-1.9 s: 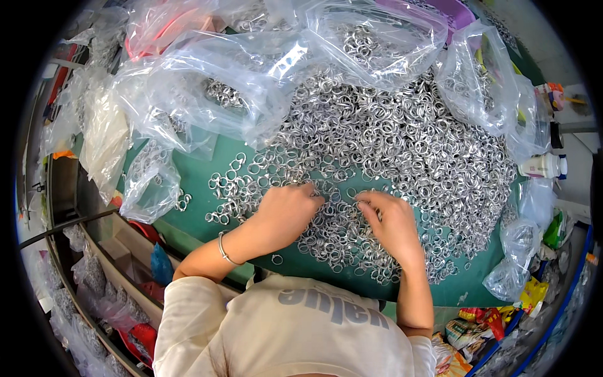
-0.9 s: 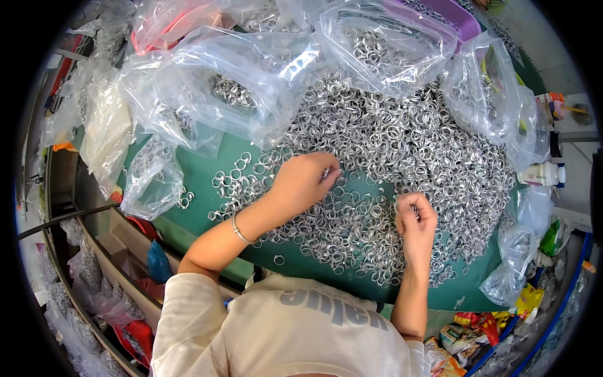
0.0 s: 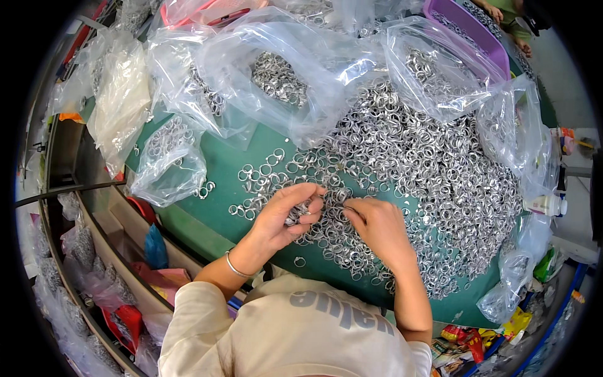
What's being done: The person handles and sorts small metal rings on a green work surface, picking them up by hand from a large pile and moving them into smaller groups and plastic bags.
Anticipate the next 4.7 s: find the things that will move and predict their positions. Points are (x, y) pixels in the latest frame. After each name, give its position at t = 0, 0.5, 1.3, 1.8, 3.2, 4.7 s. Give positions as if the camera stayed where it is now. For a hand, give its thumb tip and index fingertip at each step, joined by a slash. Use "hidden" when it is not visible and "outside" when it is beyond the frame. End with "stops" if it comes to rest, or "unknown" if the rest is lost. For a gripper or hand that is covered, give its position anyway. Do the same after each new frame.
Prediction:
handful of silver metal rings: (299, 213) (300, 210) (366, 221) hidden (451, 272) hidden
left hand: (311, 189)/(322, 192) (315, 186)/(328, 186) (347, 202)/(370, 183) (407, 261)/(428, 228) (463, 243)/(466, 231) (320, 240)/(332, 235)
right hand: (348, 208)/(349, 199) (347, 166)/(354, 171) (402, 213)/(392, 191) (411, 236)/(401, 208) (465, 269)/(465, 260) (401, 225)/(406, 221)

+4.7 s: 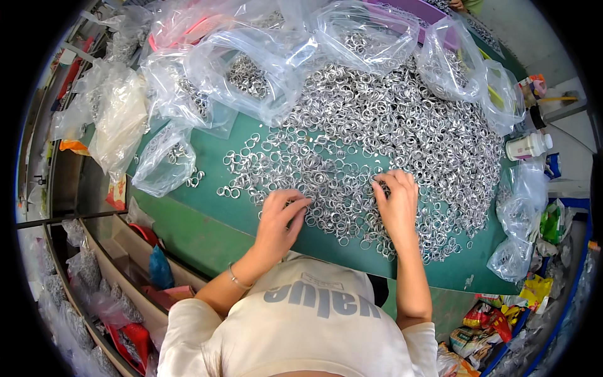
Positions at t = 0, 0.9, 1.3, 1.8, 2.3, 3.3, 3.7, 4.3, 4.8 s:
small bunch of silver metal rings: hidden (407, 210) (389, 208) (365, 206) (340, 204) hidden hidden hidden hidden
left hand: (300, 210)/(309, 201) (313, 190)/(326, 179) (312, 194)/(320, 177) (325, 195)/(331, 184) (325, 215)/(322, 207) (291, 181)/(292, 166) (274, 167)/(271, 157) (324, 224)/(334, 203) (277, 220)/(279, 206)
right hand: (378, 187)/(382, 181) (410, 203)/(397, 203) (343, 204)/(346, 197) (344, 195)/(346, 184) (336, 204)/(334, 200) (326, 195)/(331, 187) (320, 189)/(323, 186) (335, 171)/(337, 169) (303, 187)/(301, 171)

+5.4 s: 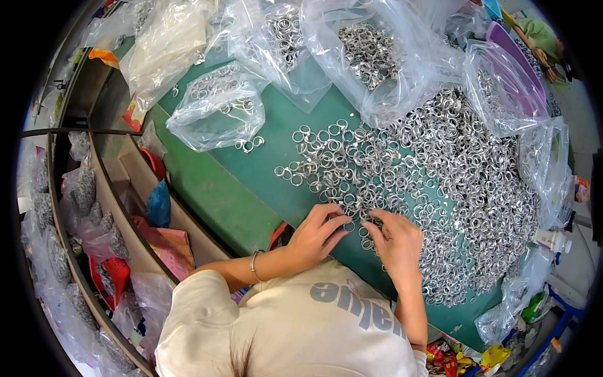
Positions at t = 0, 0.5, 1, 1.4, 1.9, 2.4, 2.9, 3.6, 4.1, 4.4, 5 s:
small bunch of silver metal rings: hidden (398, 221) (427, 265) hidden hidden hidden hidden hidden hidden hidden hidden
left hand: (342, 234)/(348, 218) (332, 216)/(338, 188) (353, 229)/(367, 203) (368, 231)/(390, 214) (392, 238)/(416, 230) (399, 236)/(422, 225) (402, 249)/(424, 240) (414, 289)/(436, 283) (431, 264)/(445, 260) (445, 269)/(459, 268) (458, 269)/(466, 267)
right hand: (365, 223)/(370, 212) (399, 207)/(396, 217) (433, 245)/(424, 245) (439, 263)/(436, 255) (450, 277)/(449, 270) (439, 287)/(444, 284) (430, 294)/(440, 290) (441, 294)/(447, 294) (463, 256)/(465, 257) (465, 287)/(465, 283) (466, 276)/(466, 278)

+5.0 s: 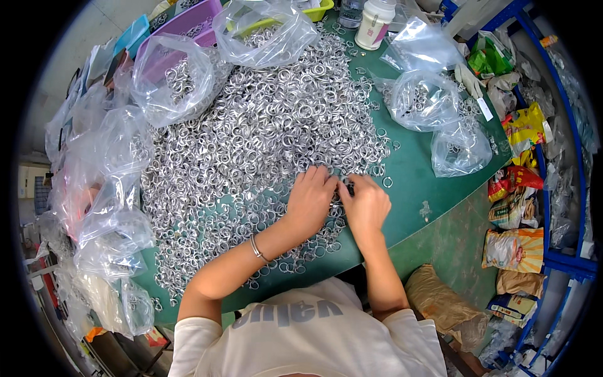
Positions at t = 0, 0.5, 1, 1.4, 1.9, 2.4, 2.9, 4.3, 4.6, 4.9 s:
left hand: (331, 190)/(334, 179) (327, 197)/(330, 185) (327, 228)/(341, 212) (329, 231)/(341, 208) (310, 208)/(324, 191) (312, 202)/(321, 194) (332, 239)/(353, 221) (297, 242)/(304, 218) (289, 227)/(294, 208) (285, 224)/(281, 202)
right hand: (346, 182)/(352, 181) (384, 185)/(374, 187) (354, 207)/(351, 189) (353, 212)/(350, 204) (362, 188)/(364, 188) (372, 190)/(369, 192) (352, 199)/(333, 208) (315, 198)/(316, 195) (301, 191)/(299, 183) (297, 196)/(293, 184)

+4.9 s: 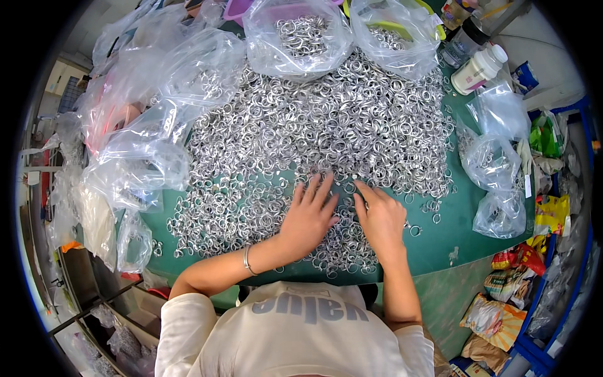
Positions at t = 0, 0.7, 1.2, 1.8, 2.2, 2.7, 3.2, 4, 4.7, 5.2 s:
small bunch of silver metal rings: hidden hidden hidden (321, 222) (288, 232) (265, 242) (263, 248) (261, 253) (269, 253) (269, 257)
left hand: (332, 219)/(338, 198) (312, 216)/(320, 201) (311, 189)/(314, 177) (298, 203)/(319, 207) (292, 208)/(297, 219) (268, 227)/(277, 219) (269, 223)/(282, 223) (270, 229)/(282, 229) (273, 226)/(290, 229) (275, 228)/(279, 252)
right hand: (356, 198)/(357, 185) (343, 201)/(342, 193) (328, 197)/(333, 195) (303, 218)/(305, 210) (303, 198)/(304, 174) (302, 220)/(302, 203) (303, 206)/(307, 179) (287, 232)/(285, 208) (312, 193)/(314, 189) (291, 220)/(284, 200)

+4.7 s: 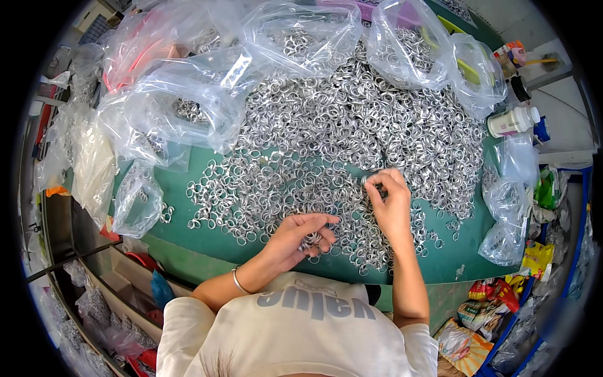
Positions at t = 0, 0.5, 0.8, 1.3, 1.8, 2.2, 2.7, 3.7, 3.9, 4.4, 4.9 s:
small bunch of silver metal rings: (310, 241) (310, 246) (307, 245) (310, 247) (308, 250) (307, 252) (302, 257) (302, 260) (301, 259) (301, 243) (301, 227)
left hand: (323, 215)/(336, 221) (322, 217)/(322, 242) (318, 219)/(324, 239) (325, 230)/(337, 227) (323, 231)/(336, 232) (324, 232)/(336, 234) (322, 239)/(333, 245) (322, 241)/(332, 250) (320, 240)/(329, 249) (322, 241)/(330, 245) (314, 219)/(321, 208)
right hand: (363, 190)/(366, 186) (337, 212)/(335, 190) (347, 240)/(339, 227) (359, 179)/(375, 148) (338, 187)/(355, 154) (342, 189)/(346, 165) (340, 221)/(335, 193) (334, 238)/(327, 217) (353, 246)/(348, 232) (389, 215)/(389, 207) (366, 218)/(369, 207)

